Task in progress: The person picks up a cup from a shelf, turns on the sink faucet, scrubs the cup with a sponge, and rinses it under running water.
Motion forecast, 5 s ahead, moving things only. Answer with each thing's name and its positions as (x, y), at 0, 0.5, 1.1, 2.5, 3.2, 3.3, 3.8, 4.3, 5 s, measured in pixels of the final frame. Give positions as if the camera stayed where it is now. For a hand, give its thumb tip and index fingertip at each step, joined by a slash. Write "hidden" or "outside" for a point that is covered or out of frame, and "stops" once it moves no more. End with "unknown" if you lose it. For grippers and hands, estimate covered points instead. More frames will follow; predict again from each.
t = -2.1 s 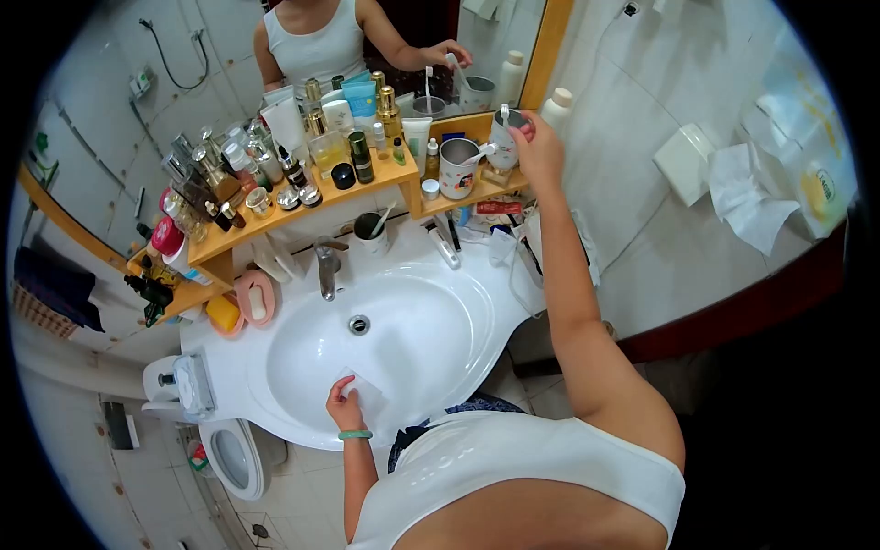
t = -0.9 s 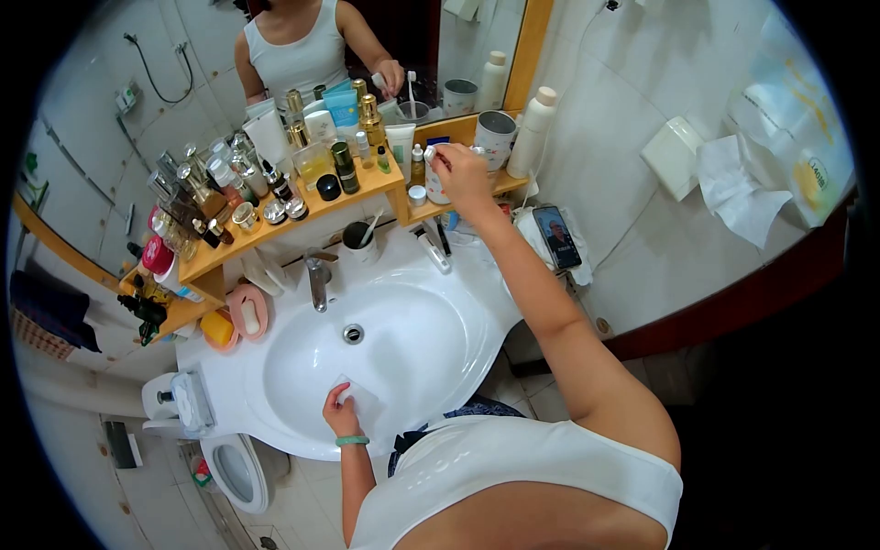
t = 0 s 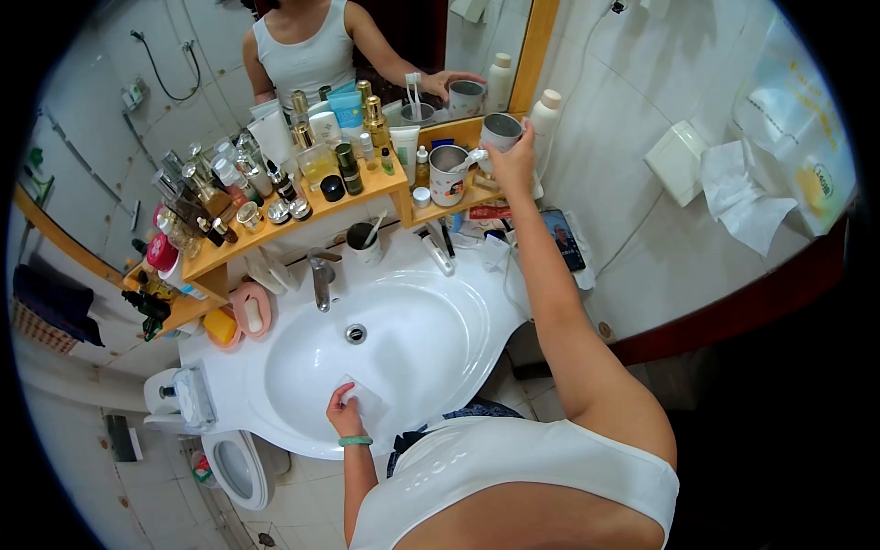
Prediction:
white patterned cup with steel interior: (499, 140) (507, 136) (418, 302) (335, 324) (335, 328) (335, 328) (335, 327) (327, 356) (342, 372)
white sponge: (362, 401) (366, 395) (359, 364) (368, 338) (377, 338) (380, 334) (329, 275) (343, 332) hidden
left hand: (355, 401)/(351, 386) (357, 394)/(354, 379) (389, 370)/(353, 341) (355, 335)/(337, 322) (350, 340)/(333, 323) (350, 341)/(334, 325) (348, 339)/(327, 323) (333, 368)/(314, 347) (348, 386)/(335, 359)
right hand: (484, 146)/(528, 122) (493, 139)/(535, 117) (418, 324)/(420, 277) (371, 323)/(368, 332) (380, 325)/(381, 323) (385, 322)/(382, 321) (322, 246)/(331, 259) (343, 330)/(351, 319) (364, 381)/(350, 378)

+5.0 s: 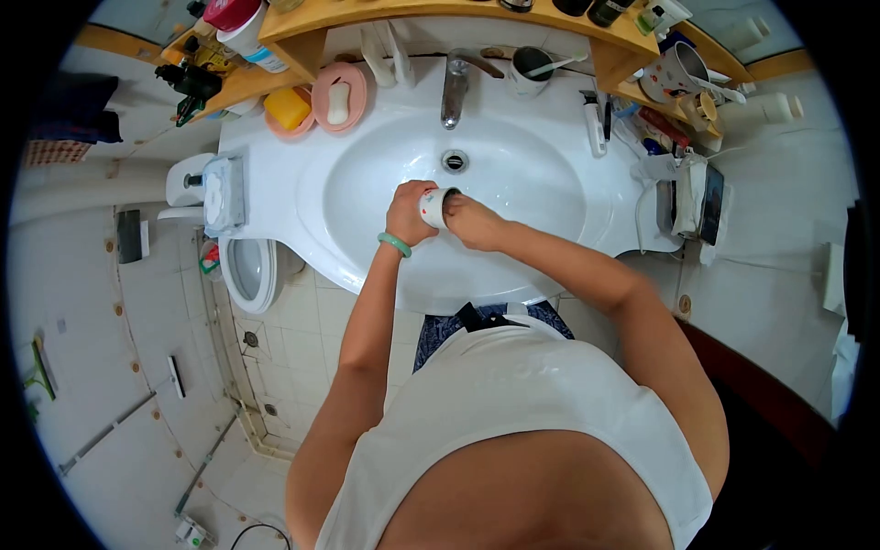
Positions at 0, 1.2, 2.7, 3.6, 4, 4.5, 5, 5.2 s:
white patterned cup with steel interior: (436, 208) (449, 197) (446, 193) (453, 204) (442, 208) stops
left hand: (436, 228)/(435, 190) (449, 206)/(440, 178) (432, 179)/(443, 175) (432, 177)/(456, 183) (431, 187)/(450, 189) stops
right hand: (458, 228)/(442, 218) (442, 218)/(439, 202) (457, 216)/(445, 191) (454, 239)/(452, 221) (475, 226)/(471, 222) (444, 225)/(446, 224) (439, 225)/(430, 213) (442, 222)/(436, 218)

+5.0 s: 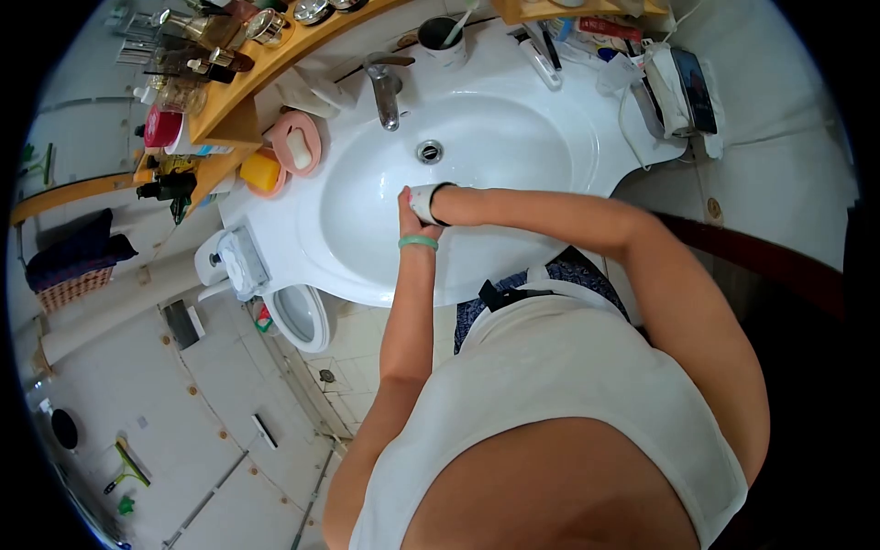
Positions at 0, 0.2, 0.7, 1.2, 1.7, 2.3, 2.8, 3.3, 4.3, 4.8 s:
white patterned cup with steel interior: (428, 203) (429, 202) (416, 202) (434, 208) (436, 210) (420, 197) (378, 200) (367, 200) (369, 205) (391, 189)
white sponge: hidden hidden hidden hidden hidden (439, 199) (467, 201) (468, 188) (475, 192) (452, 165)
left hand: (400, 185)/(423, 181) (408, 184)/(431, 183) (388, 203)/(405, 188) (417, 190)/(430, 188) (422, 188)/(437, 190) (394, 184)/(410, 179) (371, 182)/(352, 186) (381, 183)/(332, 184) (377, 188)/(337, 198) (365, 181)/(385, 173)
right hand: (429, 218)/(418, 210) (430, 215)/(426, 213) (415, 208)/(405, 200) (430, 212)/(422, 207) (439, 219)/(437, 215) (432, 197)/(422, 187) (469, 191)/(459, 188) (467, 186)/(464, 169) (458, 163)/(475, 181) (448, 167)/(441, 150)

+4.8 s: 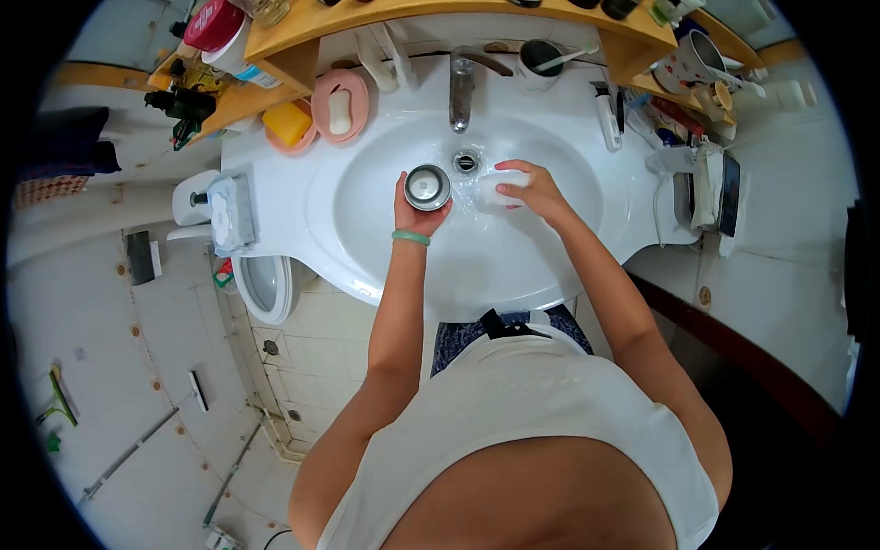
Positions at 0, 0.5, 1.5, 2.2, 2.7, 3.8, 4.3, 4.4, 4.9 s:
white patterned cup with steel interior: (426, 188) (452, 161) (462, 161) (458, 163) (454, 208) (465, 219) (458, 213) (463, 215) (456, 199)
white sponge: (503, 188) (486, 108) (485, 88) (494, 104) (463, 213) hidden hidden hidden hidden
left hand: (403, 172)/(425, 170) (437, 148)/(458, 149) (448, 151)/(467, 154) (443, 156)/(461, 156) (441, 184)/(459, 189) (451, 198)/(460, 203) (449, 192)/(463, 200) (457, 191)/(469, 199) (448, 179)/(444, 181)
right hand: (499, 189)/(496, 170) (490, 72)/(490, 87) (492, 46)/(487, 64) (499, 65)/(495, 78) (478, 238)/(465, 230) (459, 227)/(457, 229) (475, 231)/(469, 223) (478, 233)/(472, 226) (455, 205)/(451, 203)

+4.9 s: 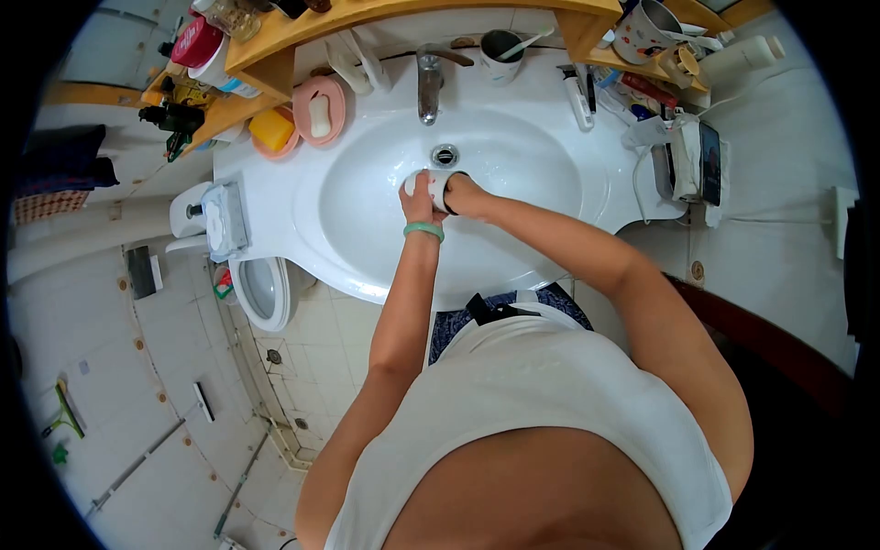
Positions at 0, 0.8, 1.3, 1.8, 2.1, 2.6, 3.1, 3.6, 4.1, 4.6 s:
white patterned cup with steel interior: (433, 190) (436, 188) (440, 186) (429, 201) (425, 200) (425, 198) (429, 203) (431, 205) (430, 157) (432, 140)
white sponge: hidden hidden (443, 200) (461, 195) (495, 184) (491, 198) (506, 206) (512, 204) (470, 84) (462, 81)
left hand: (423, 170)/(422, 174) (423, 168)/(422, 170) (413, 168)/(432, 170) (412, 181)/(429, 183) (407, 179)/(424, 180) (405, 177)/(423, 178) (410, 177)/(428, 183) (434, 191)/(425, 193) (445, 170)/(421, 141) (448, 152)/(424, 121)
right hand: (431, 194)/(428, 193) (439, 200)/(433, 196) (454, 206)/(447, 203) (490, 204)/(463, 188) (504, 180)/(496, 168) (494, 187)/(492, 174) (496, 171)/(509, 194) (500, 172)/(509, 193) (465, 54)/(456, 76) (456, 59)/(454, 68)

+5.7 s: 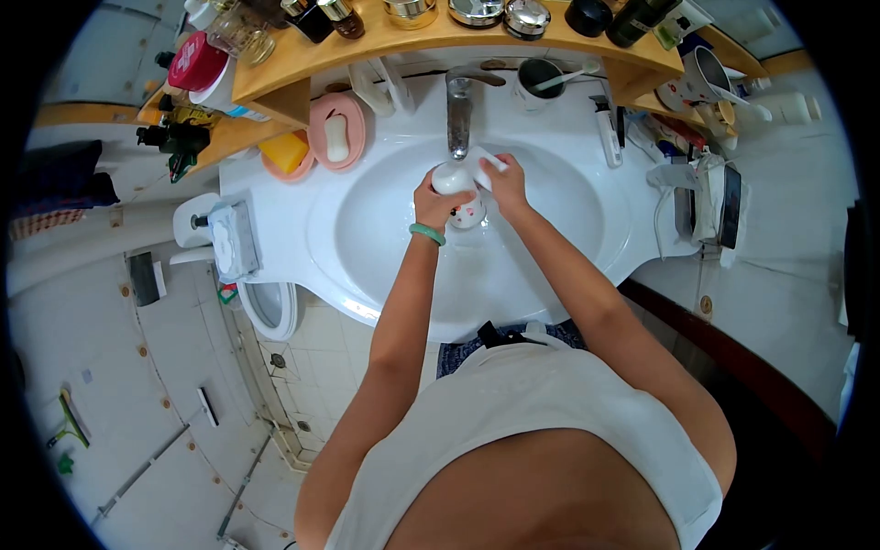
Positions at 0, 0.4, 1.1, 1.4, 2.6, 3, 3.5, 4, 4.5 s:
white patterned cup with steel interior: (458, 191) (452, 197) (454, 192) (447, 187) (452, 189) (457, 193) (451, 188) (445, 187) (440, 187)
white sponge: (487, 168) (467, 196) (476, 188) (480, 185) hidden (467, 180) (475, 192) stops
left hand: (472, 194)/(456, 172) (425, 171)/(450, 175) (422, 167)/(447, 170) (412, 163)/(437, 163) (427, 179)/(452, 175) (429, 176)/(455, 170) (420, 173)/(443, 167) (425, 174)/(441, 167) (422, 182)/(430, 167)
right hand: (480, 158)/(486, 160) (464, 200)/(460, 178) (467, 194)/(458, 180) (468, 185)/(465, 173) (459, 189)/(446, 170) (464, 188)/(456, 167) (470, 195)/(466, 167) (471, 194)/(471, 170) (466, 179)/(466, 174)

